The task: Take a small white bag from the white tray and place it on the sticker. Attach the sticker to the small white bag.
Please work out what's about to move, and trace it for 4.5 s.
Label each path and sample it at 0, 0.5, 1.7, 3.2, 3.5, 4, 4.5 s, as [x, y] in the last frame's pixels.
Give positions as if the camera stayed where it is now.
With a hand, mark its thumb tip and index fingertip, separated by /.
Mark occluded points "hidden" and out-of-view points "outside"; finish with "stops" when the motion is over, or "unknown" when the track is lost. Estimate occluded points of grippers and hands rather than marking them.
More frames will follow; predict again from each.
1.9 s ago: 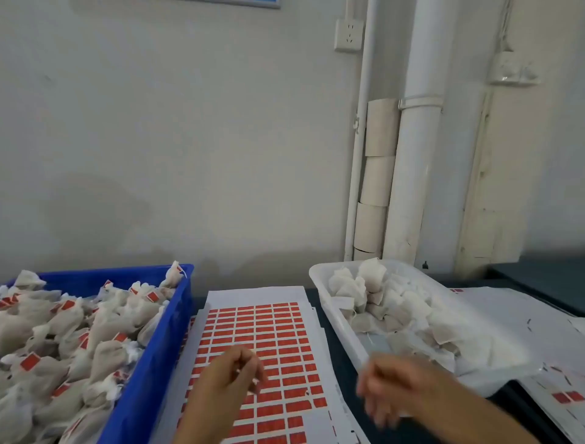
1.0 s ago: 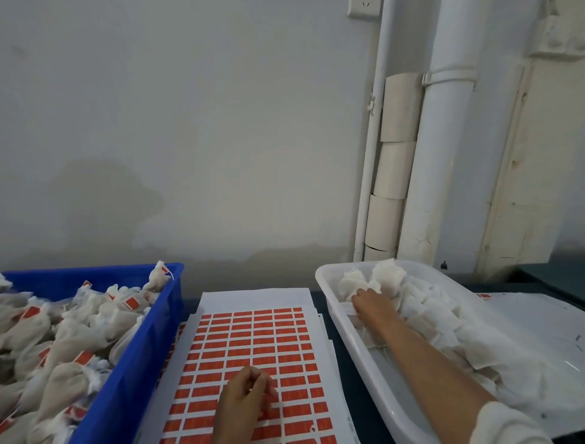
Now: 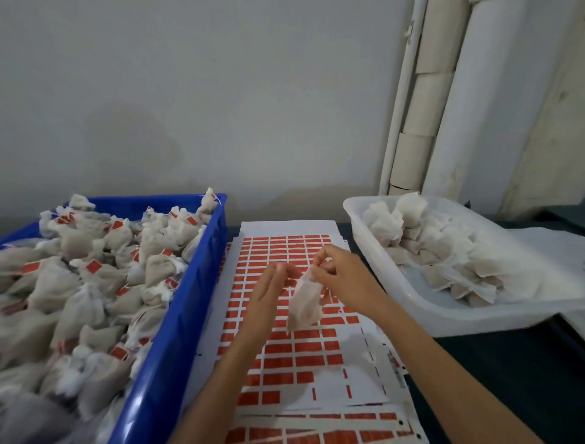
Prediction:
small white drawstring bag: [304, 304] [296, 322] [294, 321] [288, 313] [283, 310] [303, 326] [303, 334]
left hand: [291, 271]/[300, 271] [300, 293]/[294, 301] [308, 299]/[301, 298] [292, 293]/[299, 292] [285, 288]/[294, 287] [307, 313]/[320, 315] [313, 303]/[322, 320]
right hand: [307, 264]/[311, 265] [312, 285]/[311, 289] [311, 305]/[317, 312] [311, 309]/[313, 316] [305, 314]/[298, 311] [311, 298]/[305, 304] [314, 310]/[308, 311]

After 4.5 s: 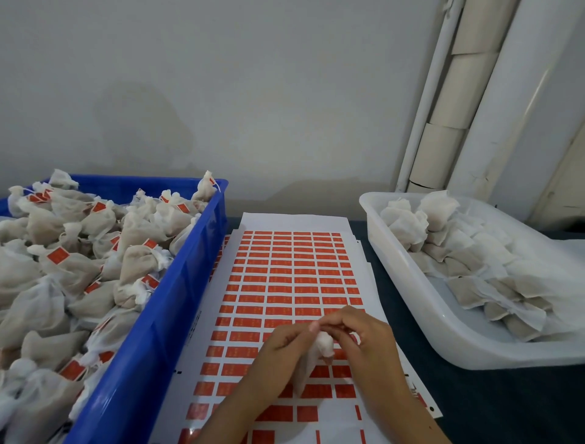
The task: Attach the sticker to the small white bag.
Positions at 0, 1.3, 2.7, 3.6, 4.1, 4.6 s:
left hand: [324, 319]/[334, 343] [324, 340]/[311, 321] [318, 335]/[316, 328] [303, 327]/[314, 330] [303, 333]/[311, 333] [309, 329]/[311, 328]
right hand: [323, 326]/[315, 327] [323, 321]/[320, 323] [318, 329]/[319, 339] [319, 331]/[316, 331] [317, 333]/[311, 336] [320, 325]/[315, 333]

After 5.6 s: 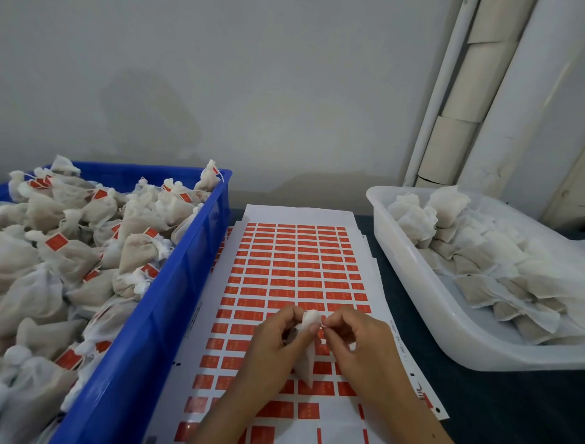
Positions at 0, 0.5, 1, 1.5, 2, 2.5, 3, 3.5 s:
small white drawstring bag: [305, 352] [296, 350] [279, 326] [246, 331] [245, 335] stops
left hand: [317, 318]/[317, 317] [309, 311]/[305, 323] [290, 306]/[290, 317] [251, 307]/[254, 309] stops
right hand: [314, 326]/[318, 324] [326, 319]/[338, 331] [310, 327]/[311, 332] [260, 440]/[248, 418] outside/[250, 437] outside outside outside

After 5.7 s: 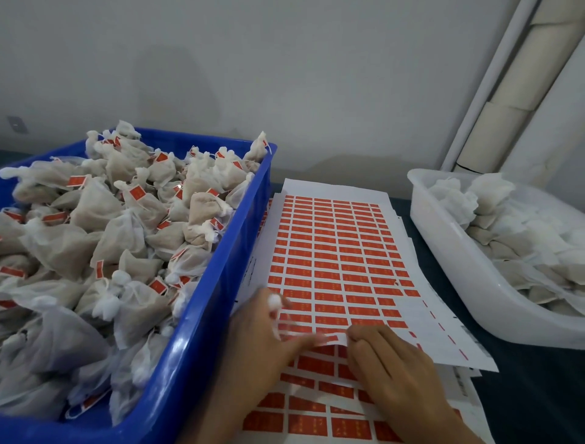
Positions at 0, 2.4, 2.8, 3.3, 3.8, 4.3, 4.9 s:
small white drawstring bag: [274, 316] [301, 351] [300, 349] [296, 344] [292, 342] [290, 338] [332, 293]
red sticker: [335, 339] [325, 345] [322, 345] [319, 352] [314, 339] [349, 323] [388, 265]
left hand: [325, 330]/[295, 296] [328, 332]/[314, 343] [322, 317]/[303, 341] [343, 356]/[313, 335] [327, 341]/[305, 325] [312, 293]/[303, 305] [348, 255]/[346, 270]
right hand: [339, 397]/[341, 346] [336, 342]/[320, 343] [328, 356]/[323, 355] [323, 335]/[319, 344] [320, 329]/[309, 336] [352, 302]/[350, 299] [383, 250]/[390, 233]

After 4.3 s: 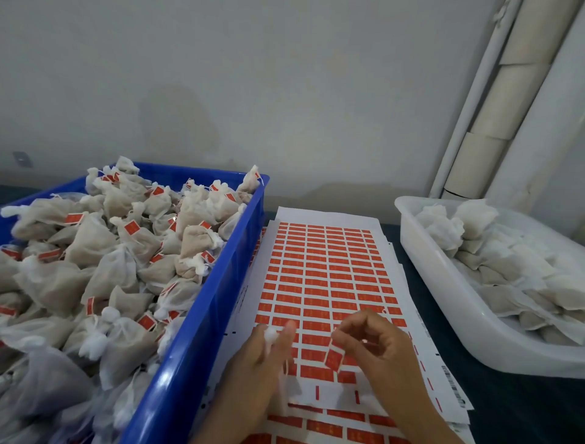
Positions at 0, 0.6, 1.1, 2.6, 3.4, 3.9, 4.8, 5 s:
small white drawstring bag: [277, 373] [320, 324] [322, 330] [325, 344] [326, 343] [325, 343] [321, 340] [321, 339]
red sticker: [335, 357] [375, 295] [368, 322] [358, 319] [356, 317] [353, 317] [347, 311] [345, 309]
left hand: [298, 327]/[291, 338] [335, 286]/[335, 301] [340, 297]/[339, 297] [348, 312]/[349, 319] [348, 308]/[353, 318] [348, 311]/[349, 315] [339, 302]/[339, 309] [338, 301]/[336, 307]
right hand: [336, 335]/[335, 332] [369, 280]/[375, 263] [356, 299]/[348, 294] [352, 302]/[349, 284] [347, 307]/[347, 285] [343, 334]/[343, 284] [352, 308]/[354, 315] [355, 305]/[355, 312]

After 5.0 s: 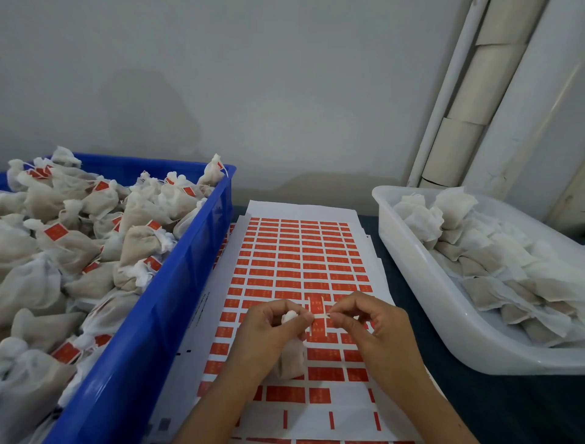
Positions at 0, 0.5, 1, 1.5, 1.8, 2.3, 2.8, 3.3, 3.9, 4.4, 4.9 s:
left hand: [310, 307]/[307, 314] [314, 308]/[308, 315] [315, 309]/[312, 316] [298, 288]/[307, 306] [318, 309]/[321, 324] [307, 301]/[310, 312] [318, 308]/[318, 315] [321, 314]/[320, 318] [320, 315]/[322, 319] [321, 320]/[325, 332] [315, 313]/[325, 329]
right hand: [328, 311]/[328, 321] [326, 313]/[327, 321] [321, 314]/[324, 308] [329, 310]/[323, 319] [330, 317]/[326, 313] [324, 322]/[329, 296] [331, 308]/[329, 316] [331, 313]/[329, 314] [331, 315]/[330, 316] [334, 312]/[328, 321] [336, 308]/[326, 316]

